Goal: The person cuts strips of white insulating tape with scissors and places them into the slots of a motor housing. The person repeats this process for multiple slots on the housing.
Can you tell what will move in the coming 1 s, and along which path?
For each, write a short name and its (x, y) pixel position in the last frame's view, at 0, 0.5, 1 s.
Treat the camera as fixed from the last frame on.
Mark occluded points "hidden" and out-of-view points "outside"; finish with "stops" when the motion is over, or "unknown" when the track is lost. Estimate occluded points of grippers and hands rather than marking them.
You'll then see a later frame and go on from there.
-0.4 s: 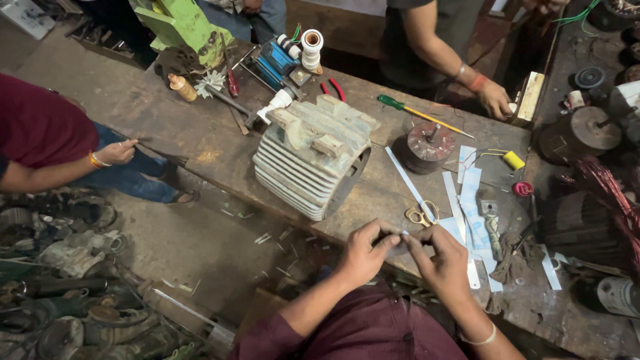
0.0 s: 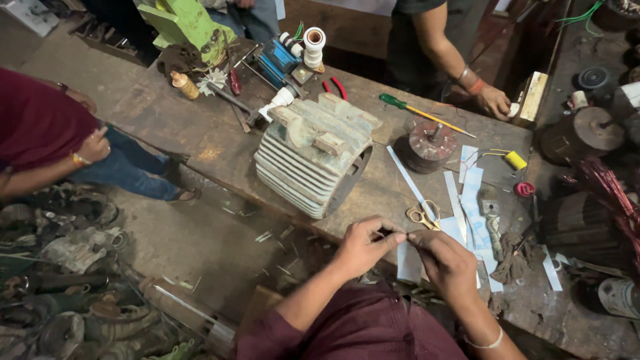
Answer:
small white insulating strip: (406, 250) (403, 239) (398, 236)

